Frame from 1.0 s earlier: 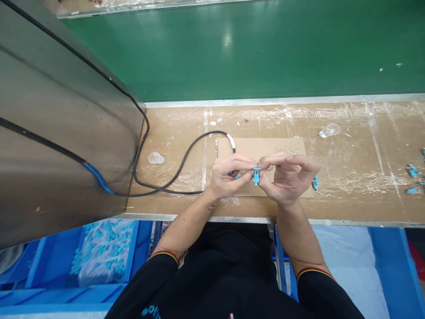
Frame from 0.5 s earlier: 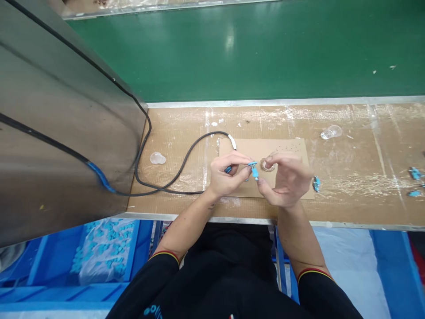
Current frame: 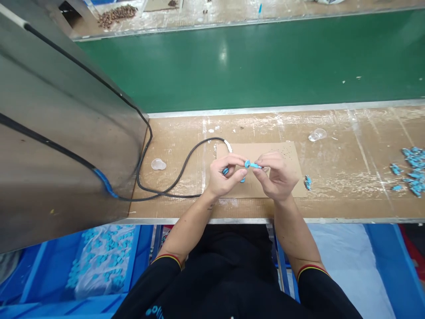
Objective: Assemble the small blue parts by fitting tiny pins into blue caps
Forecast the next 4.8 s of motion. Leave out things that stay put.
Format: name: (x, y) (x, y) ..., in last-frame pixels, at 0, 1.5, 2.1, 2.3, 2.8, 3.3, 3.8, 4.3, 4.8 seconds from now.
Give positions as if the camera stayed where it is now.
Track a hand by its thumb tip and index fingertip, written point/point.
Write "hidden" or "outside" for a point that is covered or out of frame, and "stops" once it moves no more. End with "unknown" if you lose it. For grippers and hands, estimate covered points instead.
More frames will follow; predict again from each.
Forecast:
round blue cap: (226, 171) (236, 167) (241, 165) (243, 166) (236, 164) (237, 164) (233, 164) (229, 162) (229, 161)
left hand: (247, 172)/(245, 170) (241, 151)/(237, 155) (245, 153)/(244, 157) (250, 162)/(243, 160) (244, 150)/(234, 154) (246, 151)/(235, 154) (241, 149)/(232, 154) (234, 152)/(231, 150) (234, 152)/(230, 150)
right hand: (253, 169)/(254, 167) (357, 229)/(353, 224) (352, 215)/(349, 212) stops

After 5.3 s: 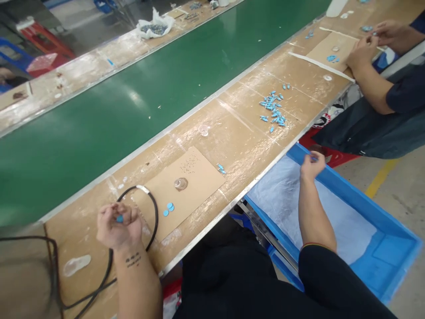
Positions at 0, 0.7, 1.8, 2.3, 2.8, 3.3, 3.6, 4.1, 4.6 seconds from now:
small blue figure part: (220, 167) (226, 166) (178, 167) (175, 179) (175, 184) (174, 185) (174, 186) (174, 186) (176, 183)
round blue cap: hidden (121, 207) (124, 201) (131, 199) (130, 198) (132, 197) (132, 198) hidden hidden
round blue cap: (120, 219) (129, 211) (130, 216) hidden hidden hidden hidden hidden hidden
left hand: (116, 209)/(111, 209) (130, 201)/(116, 203) (119, 197)/(122, 200) (132, 196)/(128, 194) (128, 194)/(130, 199) (130, 194)/(131, 200) (131, 194)/(131, 201) (132, 193)/(132, 201) (131, 193)/(133, 198)
right hand: (308, 156)/(309, 149) (227, 169)/(228, 168) (177, 169)/(174, 166) (176, 180)/(176, 183) (175, 185)/(177, 186) (174, 187)/(177, 186) (174, 188)/(177, 187) (174, 188)/(177, 187) (176, 185)/(178, 184)

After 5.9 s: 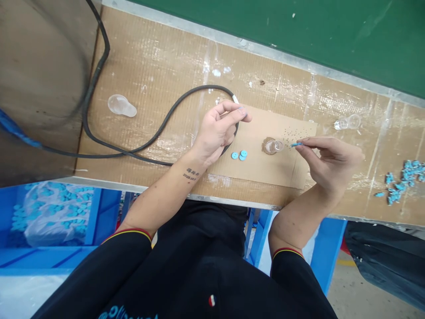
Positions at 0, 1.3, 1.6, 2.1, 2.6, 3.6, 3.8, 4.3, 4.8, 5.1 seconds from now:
small blue figure part: (296, 144) (287, 147) (319, 137) (308, 132) (328, 127) (307, 151) (302, 148) (302, 145) (295, 149) (295, 150)
round blue cap: hidden hidden hidden hidden hidden hidden (245, 140) (256, 125) (274, 137) (278, 143)
left hand: (248, 107)/(236, 115) (250, 106)/(237, 114) (251, 107)/(235, 116) (251, 106)/(227, 119) (258, 107)/(235, 114) (278, 134)/(269, 137) (259, 123)/(264, 131) (265, 128)/(261, 118) (290, 147)/(268, 148) (291, 152)/(273, 154)
right hand: (295, 145)/(298, 146) (287, 148)/(290, 150) (316, 135)/(322, 136) (309, 130)/(312, 130) (329, 125)/(333, 125) (304, 155)/(310, 151) (294, 151)/(306, 147) (298, 150)/(306, 144) (287, 155)/(300, 151) (288, 155)/(301, 152)

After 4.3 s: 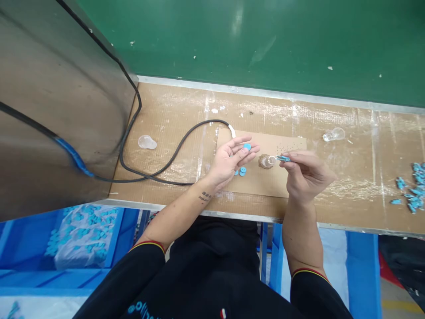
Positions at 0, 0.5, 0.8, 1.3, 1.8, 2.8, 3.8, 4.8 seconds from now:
small blue figure part: (284, 159) (277, 162) (277, 163) (271, 165) (271, 162) (267, 161) (265, 163) (267, 175)
round blue cap: (247, 146) (260, 155) (264, 158) (261, 165) (260, 155) (261, 156) (261, 161) (265, 166)
left hand: (253, 148)/(251, 140) (270, 161)/(258, 163) (274, 165)/(262, 168) (274, 170)/(265, 169) (262, 153)/(256, 159) (264, 158)/(252, 164) (267, 164)/(258, 167) (264, 169)/(264, 170)
right hand: (281, 162)/(286, 158) (273, 167)/(280, 163) (273, 168)/(282, 164) (271, 170)/(275, 166) (267, 166)/(271, 164) (264, 164)/(266, 164) (262, 167)/(264, 167) (264, 171)/(296, 161)

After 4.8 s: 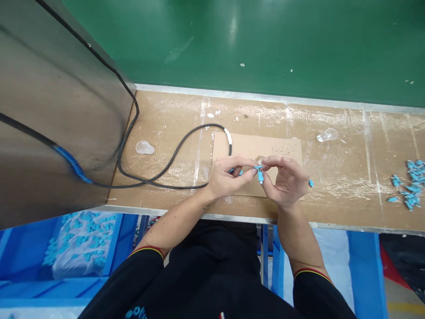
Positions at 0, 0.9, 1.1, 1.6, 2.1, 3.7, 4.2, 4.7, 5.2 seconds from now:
small blue figure part: (261, 176) (262, 181) (260, 180) (374, 254) (354, 238) hidden hidden hidden hidden
round blue cap: (259, 167) (263, 173) (262, 171) (372, 243) hidden hidden hidden hidden hidden
left hand: (258, 171)/(259, 171) (260, 177)/(262, 176) (260, 175)/(259, 174) (247, 170)/(243, 163) (239, 163)/(219, 151) (254, 155)/(228, 146) (248, 151)/(227, 144) (249, 151)/(226, 144) (253, 154)/(226, 143)
right hand: (259, 172)/(286, 162) (259, 175)/(297, 167) (262, 175)/(301, 164) (372, 246)/(381, 248) (350, 231)/(352, 239) unknown

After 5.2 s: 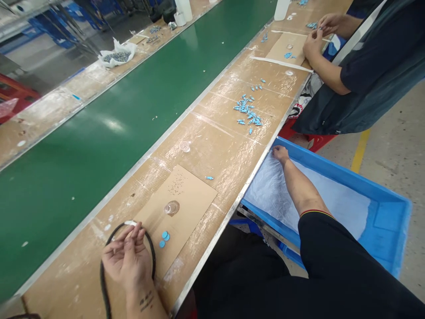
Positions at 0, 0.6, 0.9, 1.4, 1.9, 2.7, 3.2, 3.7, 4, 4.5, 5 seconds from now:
small blue figure part: (209, 178) (209, 178) (209, 178) (195, 178) (162, 198) (160, 207) (164, 204) (164, 206) (165, 206) (161, 207) (164, 204)
round blue cap: hidden hidden (124, 249) (122, 246) hidden hidden hidden (128, 232) stops
left hand: (135, 235)/(121, 245) (132, 238)/(117, 248) (128, 249)/(110, 252) (132, 239)/(118, 249) (129, 238)/(120, 244) (130, 240)/(122, 238) (117, 237)/(118, 245) (129, 234)/(122, 235) (129, 234)/(123, 235) stops
right hand: (269, 148)/(271, 149) (296, 148)/(293, 143) (232, 176)/(228, 172) (193, 181)/(197, 176) (162, 197)/(164, 195) (161, 207)/(165, 205) (168, 203)/(159, 200) (165, 206)/(163, 203) (167, 205)/(163, 202) (163, 204)/(161, 206) (166, 204)/(162, 196)

